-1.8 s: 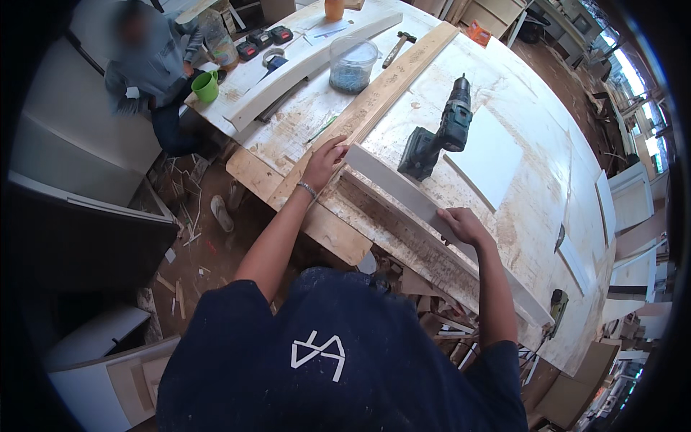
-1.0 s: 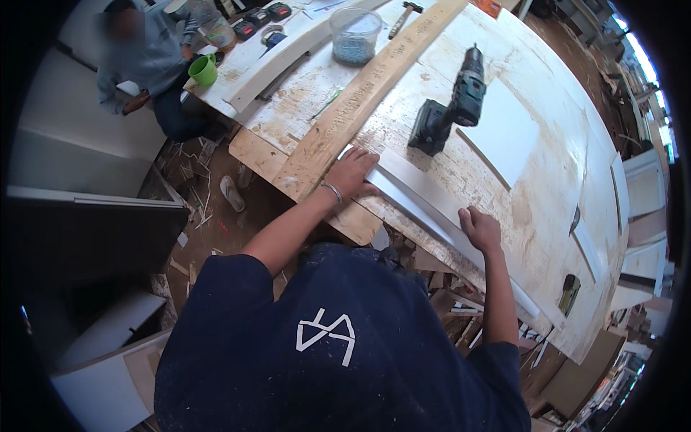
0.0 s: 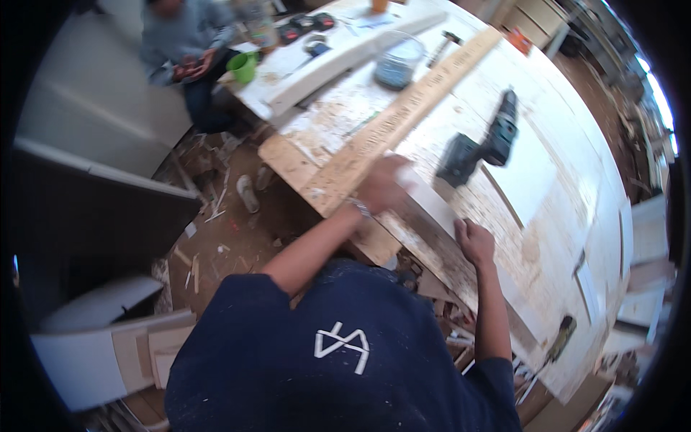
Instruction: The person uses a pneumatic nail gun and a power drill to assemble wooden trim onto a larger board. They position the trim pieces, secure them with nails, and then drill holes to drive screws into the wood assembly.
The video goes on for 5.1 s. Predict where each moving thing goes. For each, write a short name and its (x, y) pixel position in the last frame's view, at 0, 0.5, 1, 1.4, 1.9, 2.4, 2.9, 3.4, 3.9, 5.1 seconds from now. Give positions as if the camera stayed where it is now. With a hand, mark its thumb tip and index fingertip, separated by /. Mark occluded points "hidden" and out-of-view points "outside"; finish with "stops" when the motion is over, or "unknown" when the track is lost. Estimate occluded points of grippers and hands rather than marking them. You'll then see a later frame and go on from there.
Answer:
long white wooden trim assembly: (464, 238) (452, 227) (455, 226) (452, 230) (450, 224) (437, 211) (438, 210) (469, 252) (490, 268) (504, 288)
left hand: (412, 186)/(408, 162) (447, 198)/(428, 198) (445, 203)/(426, 199) (442, 202)/(424, 198) (438, 193)/(420, 191) (421, 175)/(404, 176) (453, 211)/(454, 192) (455, 258)/(469, 240) (461, 256)/(476, 238) (502, 301)/(524, 275)
right hand: (457, 221)/(462, 228) (449, 214)/(455, 222) (466, 221)/(472, 219) (511, 301)/(522, 291) (495, 294)/(509, 277) (479, 276)/(491, 262) (473, 270)/(487, 258) (466, 265)/(485, 249) (536, 332)/(539, 336) (538, 331)/(534, 334)

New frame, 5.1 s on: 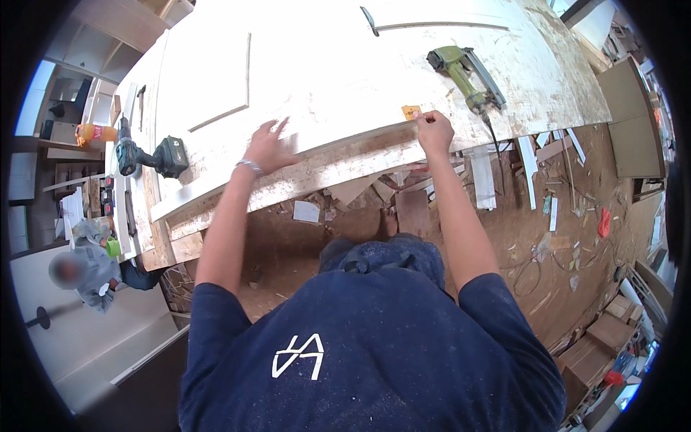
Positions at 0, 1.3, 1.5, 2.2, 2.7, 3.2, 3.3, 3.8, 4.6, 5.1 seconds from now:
long white wooden trim assembly: (281, 154) (289, 152) (289, 149) (302, 143) (331, 134) (302, 140) (295, 146) (287, 152) (286, 153) (278, 156)
green pneumatic nail gun: (464, 73) (464, 73) (464, 73) (464, 73) (466, 74) (475, 72) (486, 94) (458, 120) (457, 116) (478, 88)
left hand: (300, 160)/(292, 119) (392, 128)/(401, 109) (391, 128)/(399, 109) (384, 131)/(396, 109) (373, 135)/(390, 113) (387, 135)/(395, 110) (391, 133)/(394, 106) (400, 131)/(394, 100) (397, 130)/(391, 98) (373, 135)/(370, 106)
right hand: (415, 113)/(423, 120) (420, 117)/(421, 121) (417, 114)/(419, 121) (418, 124)/(418, 124) (470, 90)/(476, 92) (471, 85)/(478, 80) (478, 102)/(483, 102) (453, 128)/(464, 129) (455, 127)/(467, 133) (479, 103)/(483, 85)

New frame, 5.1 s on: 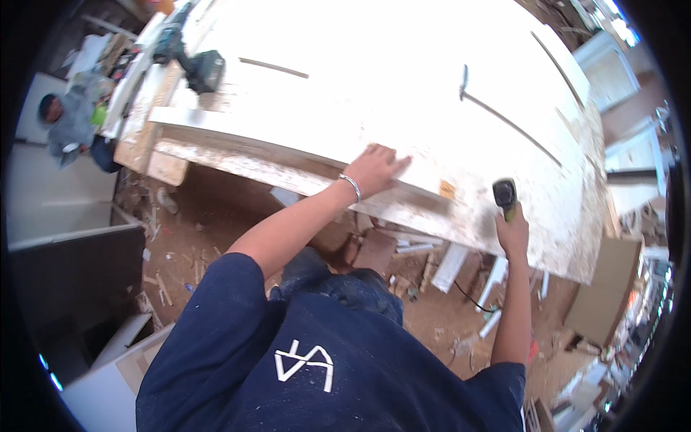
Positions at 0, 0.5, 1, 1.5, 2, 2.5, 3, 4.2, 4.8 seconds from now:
long white wooden trim assembly: (302, 146) (281, 136) (270, 135) (249, 126) (222, 130) stops
green pneumatic nail gun: (506, 203) (502, 209) (488, 213) stops
left hand: (396, 184)/(411, 158) (346, 169)/(363, 149) (332, 168)/(342, 143) (270, 139)/(272, 117) (190, 116)/(188, 107) (163, 121)/(155, 101) (158, 120)/(154, 99) (140, 180)/(116, 166) (140, 175)/(119, 161)
right hand: (498, 214)/(511, 201) (475, 195)/(490, 177) (215, 112)/(194, 66) (182, 120)/(167, 87) (192, 130)/(196, 105) (164, 136)/(154, 115) (153, 132)/(149, 117) (123, 178)/(123, 173) (126, 174)/(126, 170)

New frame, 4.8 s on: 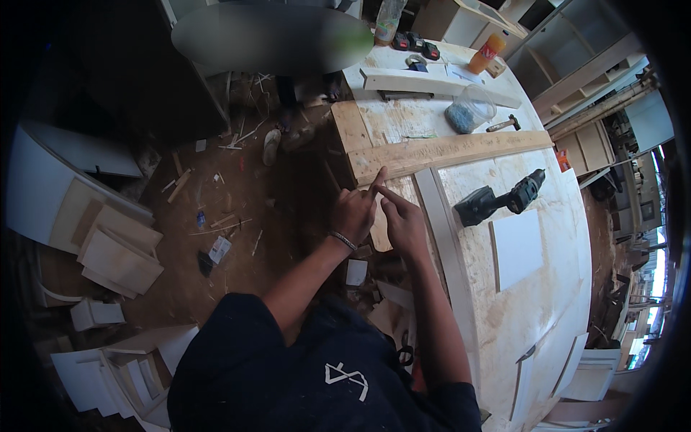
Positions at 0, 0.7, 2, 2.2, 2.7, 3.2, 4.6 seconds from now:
long white wooden trim assembly: (455, 275) (455, 275) (461, 296) (463, 306) (456, 294) (453, 287) (457, 287)
left hand: (371, 199)/(383, 167) (388, 199)/(399, 168) (450, 300)/(468, 295) (451, 298)/(468, 299) (497, 257)/(508, 240) (478, 224)/(486, 199) (463, 219)/(474, 202)
right hand: (385, 200)/(380, 186) (401, 204)/(395, 191) (453, 331)/(473, 323) stops

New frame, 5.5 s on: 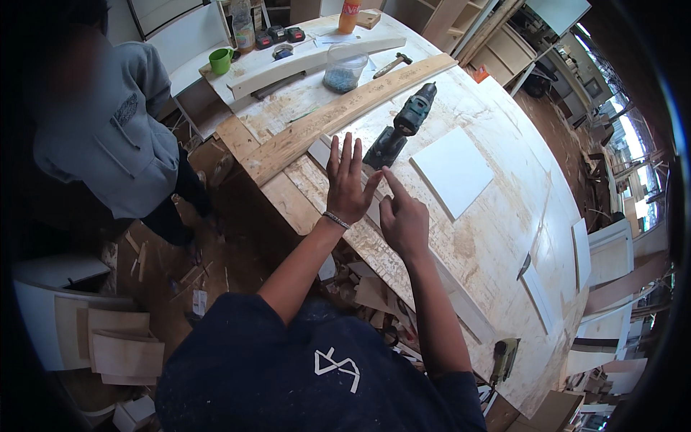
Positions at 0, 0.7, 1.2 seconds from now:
left hand: (381, 174)/(357, 140) (378, 173)/(383, 147) (368, 149)/(368, 123)
right hand: (387, 200)/(387, 169) (375, 196)/(373, 167) (382, 224)/(386, 190)

